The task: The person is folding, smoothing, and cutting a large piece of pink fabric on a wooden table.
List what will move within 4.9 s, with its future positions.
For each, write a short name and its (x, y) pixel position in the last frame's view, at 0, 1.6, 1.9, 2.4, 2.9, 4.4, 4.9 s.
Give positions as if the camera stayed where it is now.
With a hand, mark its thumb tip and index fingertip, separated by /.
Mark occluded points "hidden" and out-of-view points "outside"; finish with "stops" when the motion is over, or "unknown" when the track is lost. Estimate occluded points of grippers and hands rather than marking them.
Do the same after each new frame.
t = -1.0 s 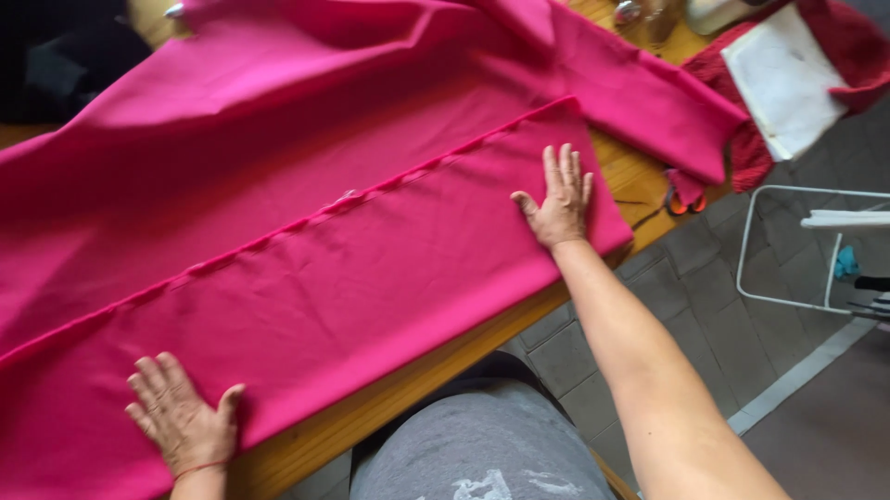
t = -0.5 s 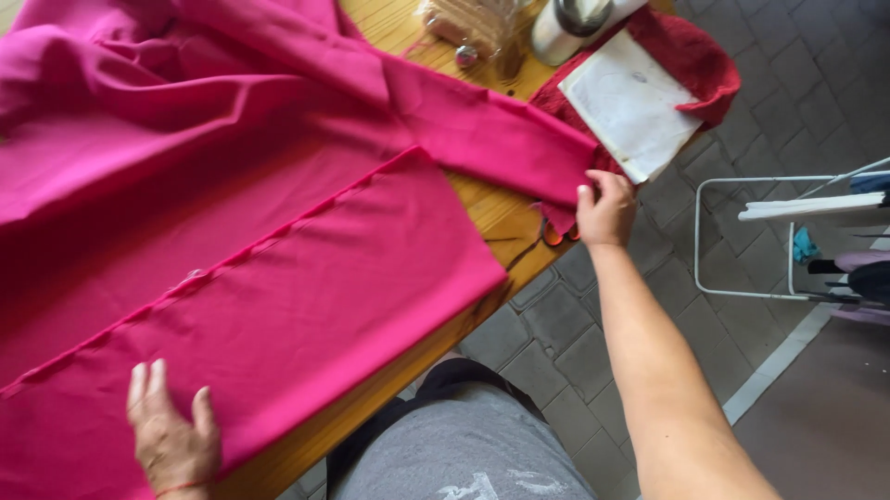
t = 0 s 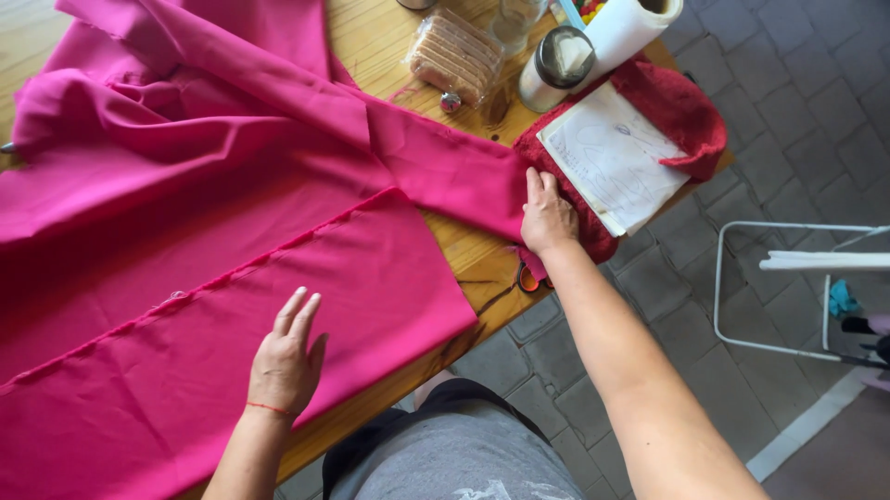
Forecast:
small pink fabric piece: (448, 167) (393, 242) (232, 392) (277, 344) (286, 342) (238, 381) (198, 456)
left hand: (323, 334)/(316, 297) (107, 342)/(120, 328) outside (105, 379)/(102, 367) (111, 376)/(102, 382) outside outside
right hand: (526, 205)/(530, 171) (665, 153)/(646, 144) (473, 216)/(466, 209) (367, 235)/(366, 230) (382, 240)/(390, 223) (439, 316)/(423, 312) (483, 342)/(432, 331)

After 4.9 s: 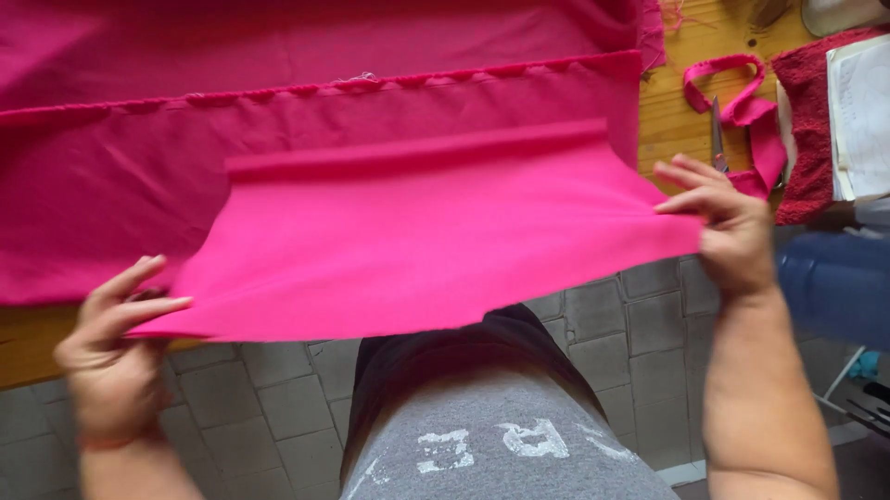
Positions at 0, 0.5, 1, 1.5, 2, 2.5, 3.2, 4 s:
small pink fabric piece: (424, 229) (429, 201) (431, 189) (444, 187) (599, 173) outside (672, 2) (672, 2)
left hand: (183, 308)/(174, 298) (212, 153)/(208, 144) (226, 137)/(228, 128) (246, 145)/(244, 134) (532, 167)/(550, 148) (401, 231)/(378, 174) (90, 144)/(57, 98) (57, 97)/outside
right hand: (705, 238)/(659, 207) (601, 122)/(614, 103) (601, 115)/(601, 107) (617, 121)/(615, 113) (650, 109)/(639, 99) (628, 102)/(603, 74) (576, 66)/(569, 55) (558, 53)/outside

